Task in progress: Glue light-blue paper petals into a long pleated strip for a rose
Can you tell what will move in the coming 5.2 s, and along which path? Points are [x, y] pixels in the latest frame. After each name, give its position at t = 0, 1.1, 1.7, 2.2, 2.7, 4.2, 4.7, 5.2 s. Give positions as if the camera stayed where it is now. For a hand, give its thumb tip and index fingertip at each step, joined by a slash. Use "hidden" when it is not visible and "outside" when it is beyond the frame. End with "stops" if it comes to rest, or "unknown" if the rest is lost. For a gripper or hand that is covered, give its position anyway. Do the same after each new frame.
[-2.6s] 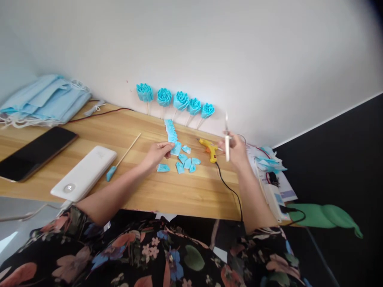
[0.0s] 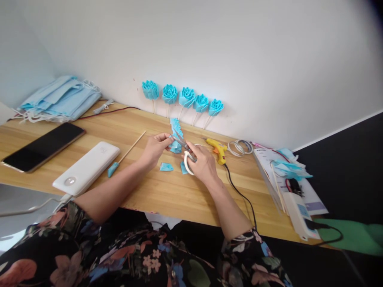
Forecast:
white-handled scissors: [187, 151] [191, 147] [188, 150] [189, 150] [188, 151] [188, 150] [195, 147] [189, 151]

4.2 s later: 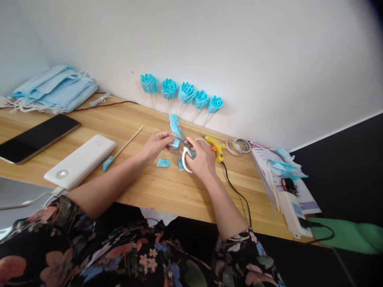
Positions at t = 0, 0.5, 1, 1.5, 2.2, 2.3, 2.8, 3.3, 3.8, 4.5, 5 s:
white-handled scissors: [186, 147] [193, 144] [187, 147] [194, 145] [197, 144] [197, 144] [197, 144] [197, 144] [200, 143] [200, 144] [247, 176]
left hand: [178, 139]/[175, 143] [177, 140]/[176, 141] [176, 138]/[174, 142] [180, 141]/[176, 141] [184, 143]/[180, 148] [185, 147]/[180, 149] [186, 153]/[177, 153] [185, 148]/[180, 148] [184, 145]/[178, 149] [182, 146]/[177, 147] [176, 138]/[174, 142]
right hand: [184, 150]/[184, 138] [185, 147]/[189, 136] [183, 151]/[184, 138] [184, 146]/[187, 137] [183, 149]/[189, 137] [183, 148]/[189, 136] [183, 148]/[189, 136] [184, 147]/[190, 136] [186, 146]/[192, 135] [189, 141]/[192, 131] [244, 178]/[247, 171]

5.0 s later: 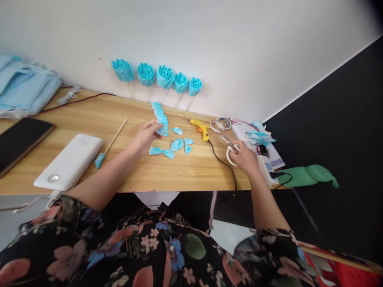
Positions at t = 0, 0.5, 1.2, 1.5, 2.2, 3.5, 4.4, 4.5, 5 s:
white-handled scissors: [230, 148] [236, 154] stops
pleated strip of light-blue petals: [160, 117] [159, 116] [159, 114] [160, 115] [161, 113] [151, 117] stops
light-blue paper petal: hidden hidden hidden hidden hidden [171, 133] [165, 143] stops
left hand: [163, 124]/[162, 128] [165, 124]/[164, 129] [167, 124]/[166, 130] [165, 128]/[162, 130] [170, 132]/[168, 123] [157, 123]/[153, 124] [154, 120]/[150, 112] stops
right hand: [228, 151]/[230, 145] [199, 145]/[197, 138] [168, 131]/[171, 137] [175, 129]/[177, 137] [172, 126]/[167, 124] [176, 128]/[175, 124] [209, 126]/[207, 126] [209, 130]/[208, 131] [203, 134]/[204, 135]

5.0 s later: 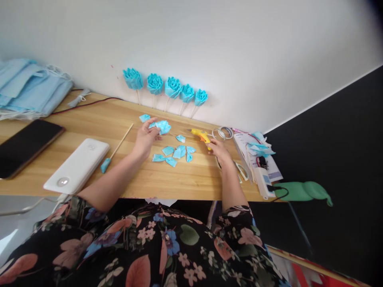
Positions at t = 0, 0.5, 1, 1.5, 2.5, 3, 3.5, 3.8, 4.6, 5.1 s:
yellow hot glue gun: [202, 138] [210, 135] [189, 140] [186, 141] [190, 140] [209, 138] [209, 142] stops
light-blue paper petal: [168, 151] [168, 151] [168, 151] [168, 151] [168, 151] [168, 151] [167, 151] [168, 144] [169, 137] [170, 138]
left hand: [160, 128]/[158, 119] [159, 128]/[156, 118] [160, 129]/[156, 119] [161, 130]/[159, 120] [160, 129]/[158, 120] [158, 127]/[155, 118] [160, 127]/[156, 117] [161, 128]/[157, 117] [165, 133]/[164, 120] [169, 132]/[168, 124]
right hand: [205, 143]/[206, 144] [212, 137]/[205, 138] [186, 143]/[182, 149] [182, 145]/[182, 152] [186, 144]/[187, 149] [211, 137]/[213, 147] [170, 146]/[170, 147] [173, 140]/[171, 143] [174, 135]/[173, 138] [176, 135]/[174, 138]

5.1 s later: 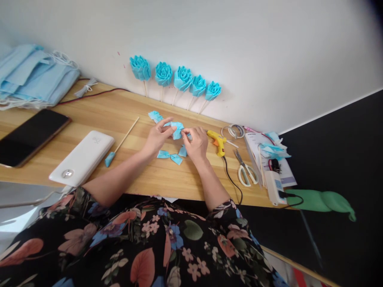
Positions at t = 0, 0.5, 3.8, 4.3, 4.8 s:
pleated strip of light-blue petals: [167, 124] [167, 124] [175, 126] [175, 127] [174, 123]
light-blue paper petal: [177, 134] [178, 133] [187, 135] [187, 135] hidden
right hand: [183, 132]/[181, 134] [184, 131]/[186, 121] [188, 130]/[186, 123] [188, 129]/[187, 122] [182, 134]/[183, 124]

